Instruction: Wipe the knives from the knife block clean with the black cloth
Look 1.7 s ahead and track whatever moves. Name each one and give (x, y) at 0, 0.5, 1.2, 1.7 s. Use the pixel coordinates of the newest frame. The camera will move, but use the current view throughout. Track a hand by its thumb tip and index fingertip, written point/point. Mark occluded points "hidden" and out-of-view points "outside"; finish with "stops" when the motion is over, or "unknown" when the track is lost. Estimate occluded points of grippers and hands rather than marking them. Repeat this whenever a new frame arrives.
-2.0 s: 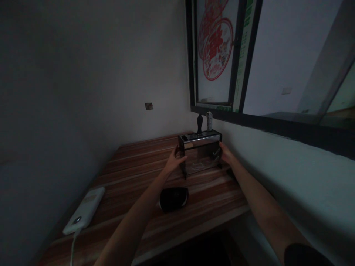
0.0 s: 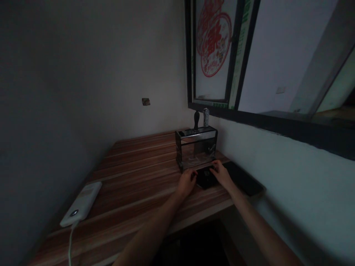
left hand: (195, 175)/(199, 173) (199, 183)/(200, 178) stops
right hand: (211, 168)/(212, 164) (210, 171)/(209, 167) (210, 169)/(210, 169) (210, 171)/(210, 171)

